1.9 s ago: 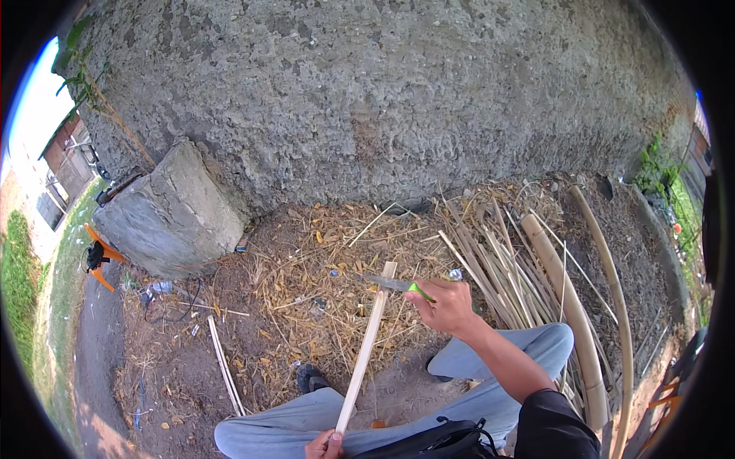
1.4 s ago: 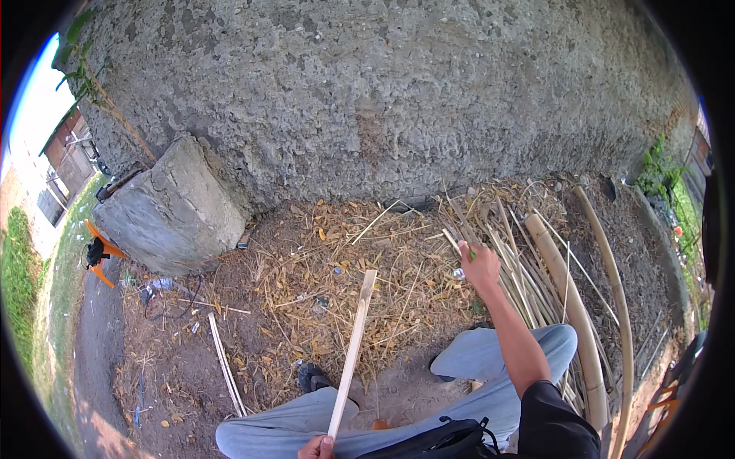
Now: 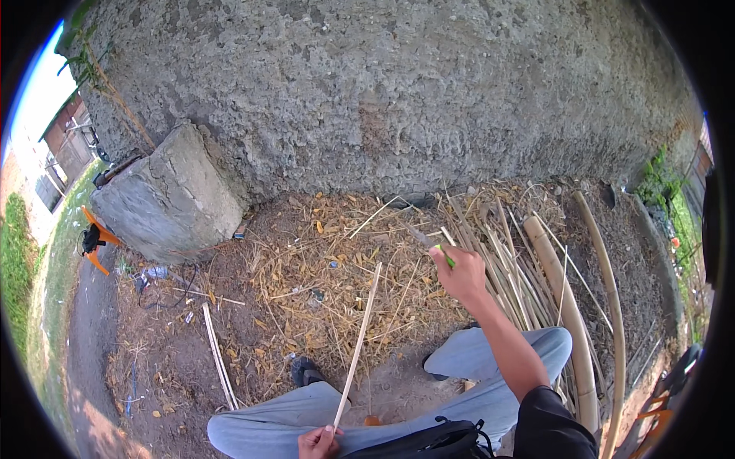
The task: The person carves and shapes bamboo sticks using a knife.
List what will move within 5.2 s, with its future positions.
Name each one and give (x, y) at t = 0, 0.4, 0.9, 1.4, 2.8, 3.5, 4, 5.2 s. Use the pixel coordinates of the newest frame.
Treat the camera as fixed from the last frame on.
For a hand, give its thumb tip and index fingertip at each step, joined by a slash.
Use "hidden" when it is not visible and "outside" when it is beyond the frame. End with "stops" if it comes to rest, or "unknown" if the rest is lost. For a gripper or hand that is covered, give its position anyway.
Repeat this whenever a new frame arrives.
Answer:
flat bamboo strip: (361, 342) (367, 331) (364, 315) (357, 318) (385, 302) (385, 309) (403, 340) (399, 340)
green-handled knife: (440, 251) (418, 303) (379, 378) (397, 356) (381, 374) (387, 363) (459, 270) (418, 329)
left hand: (329, 428)/(334, 444) (338, 416)/(346, 428) (342, 394)/(354, 396) (349, 393)/(359, 389) (349, 407)/(357, 410) (345, 418)/(356, 430) (342, 443)/(347, 453) (351, 433)/(361, 443)
right hand: (440, 250)/(446, 253) (415, 308)/(405, 315) (380, 385)/(383, 373) (377, 368)/(379, 362) (387, 381)/(385, 367) (393, 362)/(400, 350) (457, 276)/(462, 272) (417, 339)/(424, 331)

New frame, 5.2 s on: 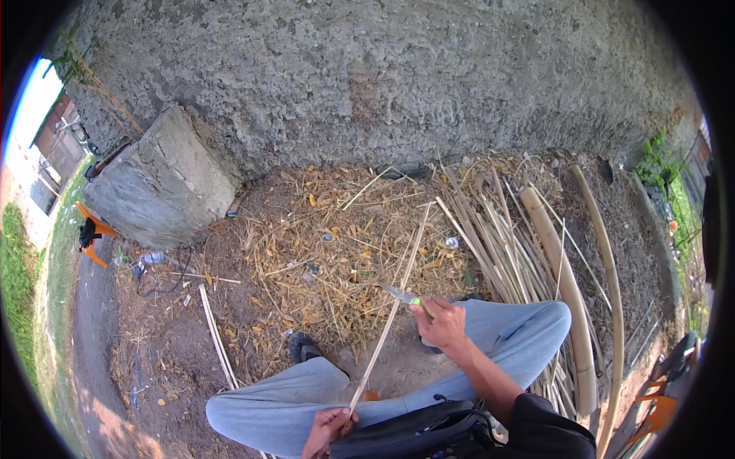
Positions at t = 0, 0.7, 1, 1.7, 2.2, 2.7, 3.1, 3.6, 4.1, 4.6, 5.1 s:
flat bamboo strip: (394, 312) (405, 319) (391, 307) (382, 274) (376, 284) (385, 309) (388, 333) (402, 340) (397, 333) stops
green-handled knife: (413, 301) (456, 245) (479, 236) (384, 355) (380, 352) (410, 300) (434, 277) (480, 255) (458, 243) (459, 246) (451, 249)
left hand: (348, 410)/(357, 419) (344, 415)/(351, 425) (346, 409)/(355, 417) (348, 400)/(356, 392) (352, 401)/(354, 389) (345, 416)/(348, 406) (335, 434)/(335, 424) (329, 444)/(335, 431) (316, 443)/(329, 427) (328, 439)/(335, 425) (324, 444)/(334, 424)
right hand: (412, 311)/(419, 302) (452, 249)/(459, 246) (484, 236)/(465, 242) (386, 360)/(389, 349) (382, 358)/(389, 347) (410, 306)/(417, 300) (431, 284)/(437, 282) (472, 255)/(475, 261) (443, 249)/(441, 256) (442, 248)/(441, 259) (437, 245)/(435, 253)

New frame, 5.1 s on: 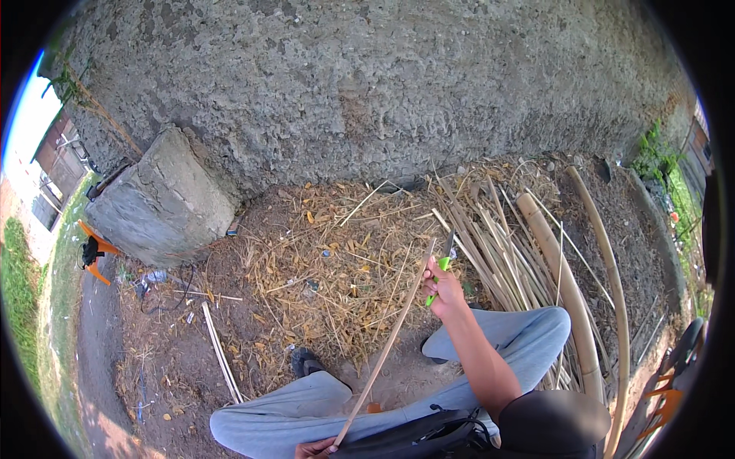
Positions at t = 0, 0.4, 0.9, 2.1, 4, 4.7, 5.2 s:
flat bamboo strip: (390, 342) (346, 328) (354, 329) (334, 324) (381, 338) (379, 320) (369, 317)
green-handled knife: (446, 260) (441, 264) (395, 240) (407, 238) (421, 257) (425, 221) (391, 216)
left hand: (327, 454)/(336, 436) (319, 441)/(327, 441) (317, 440)/(329, 445) (318, 442)/(328, 446) (338, 434)/(348, 443) (340, 429)/(349, 437) (341, 427)/(349, 439)
right hand: (432, 258)/(430, 266) (441, 247)/(430, 258) (380, 238)/(374, 244) (392, 252)/(402, 246) (417, 265)/(424, 261) (401, 230)/(413, 231) (388, 223)/(398, 228)

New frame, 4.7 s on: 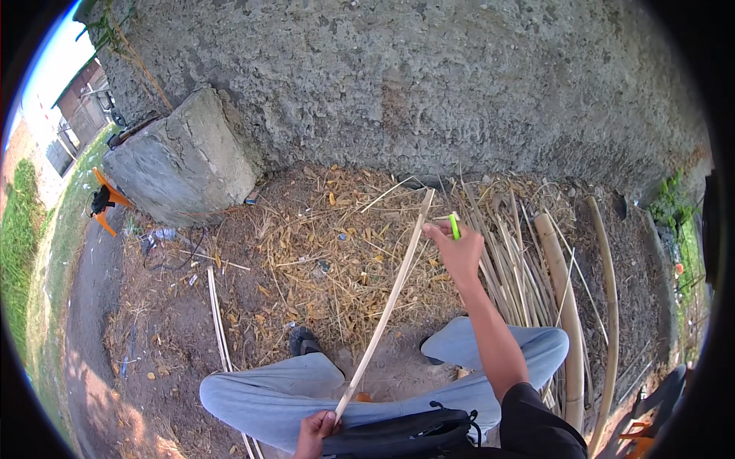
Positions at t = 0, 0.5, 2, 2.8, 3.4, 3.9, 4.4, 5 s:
flat bamboo strip: (389, 310) (383, 305) (386, 285) (381, 281) (376, 283) (399, 301) (385, 288) (390, 286)
green-handled knife: (454, 220) (420, 210) (420, 304) (379, 352) (380, 347) (425, 277) (431, 289) (424, 299)
left hand: (332, 413)/(339, 423) (333, 411)/(339, 424) (337, 394)/(344, 399) (341, 380)/(353, 385) (340, 385)/(351, 390) (343, 398)/(352, 408) (334, 392)/(344, 398) (338, 391)/(348, 395)
right hand: (430, 225)/(440, 228) (416, 216)/(425, 222) (412, 310)/(409, 309) (379, 362)/(388, 351) (378, 354)/(388, 345) (427, 286)/(433, 282) (431, 297)/(441, 287) (421, 308)/(431, 297)

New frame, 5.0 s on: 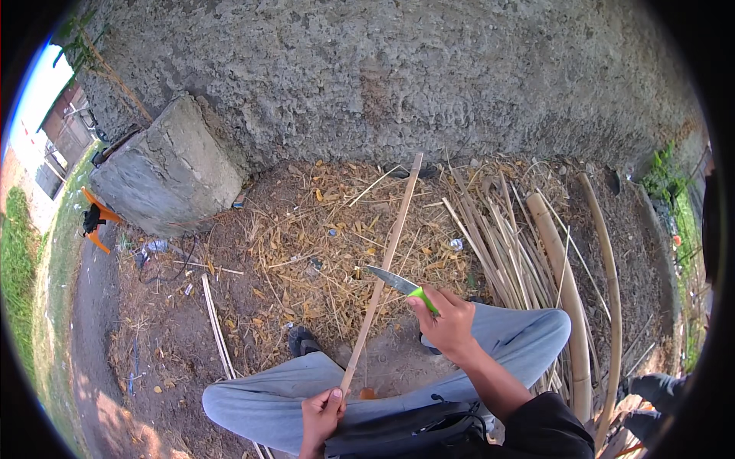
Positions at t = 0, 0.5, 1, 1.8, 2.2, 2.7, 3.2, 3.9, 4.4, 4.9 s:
flat bamboo strip: (381, 280) (380, 278) (381, 278) (372, 272) (396, 292) (402, 316) (380, 289) (392, 286) (400, 316) (349, 288)
green-handled knife: (416, 291) (415, 296) (413, 300) (369, 359) (416, 302) (454, 258) (417, 297) (408, 302) (457, 251) (375, 322)
left hand: (338, 390)/(349, 393) (337, 391)/(348, 394) (337, 391)/(349, 393) (338, 383)/(350, 386) (346, 395)/(356, 401) (336, 413)/(339, 429) (335, 398)/(344, 408) (344, 398)/(355, 403) (334, 413)/(337, 430) (324, 400)/(329, 418)
right hand: (413, 300)/(423, 288) (414, 303)/(422, 290) (410, 307)/(418, 293) (376, 367)/(378, 355) (416, 312)/(422, 306) (456, 267)/(461, 261) (422, 304)/(423, 302) (412, 313)/(417, 303) (458, 258)/(460, 257) (452, 342)/(448, 302)

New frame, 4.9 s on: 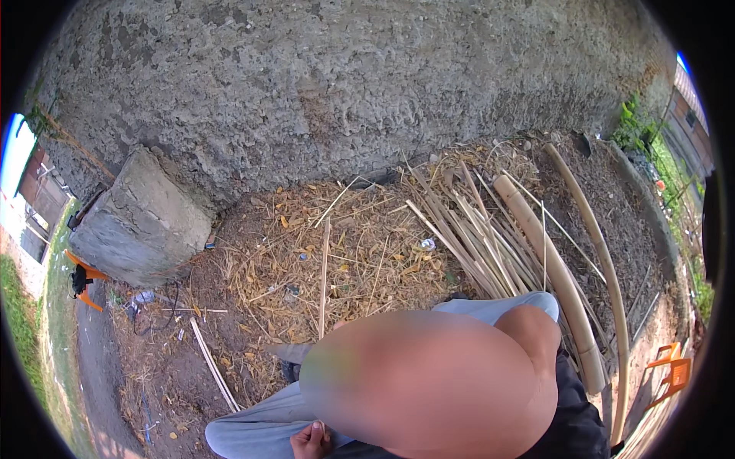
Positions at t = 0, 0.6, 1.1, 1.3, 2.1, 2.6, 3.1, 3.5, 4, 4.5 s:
flat bamboo strip: (323, 310) (329, 317) (329, 311) (337, 318) (356, 309) (357, 308) (360, 311) (366, 322) (366, 307) (375, 294)
green-handled knife: (308, 356) (265, 407) (292, 326) (354, 357) (350, 384) (357, 384) (375, 346) (404, 277) (358, 360) (371, 333)
left hand: (319, 422)/(328, 438) (320, 414)/(331, 427) (320, 421)/(333, 428) (325, 416)/(339, 418) (335, 411)/(354, 415) (336, 409)/(354, 416) (337, 412)/(354, 421) (334, 421)/(347, 433) (333, 408)/(356, 417) (346, 408)/(354, 417)
right hand: (392, 366)/(380, 327) (406, 375)/(380, 434) (302, 344)/(304, 330) (356, 363)/(354, 352) (356, 391)/(361, 380) (362, 391)/(367, 380) (375, 353)/(384, 347) (405, 282)/(413, 283) (362, 366)/(369, 357) (373, 342)/(382, 333)

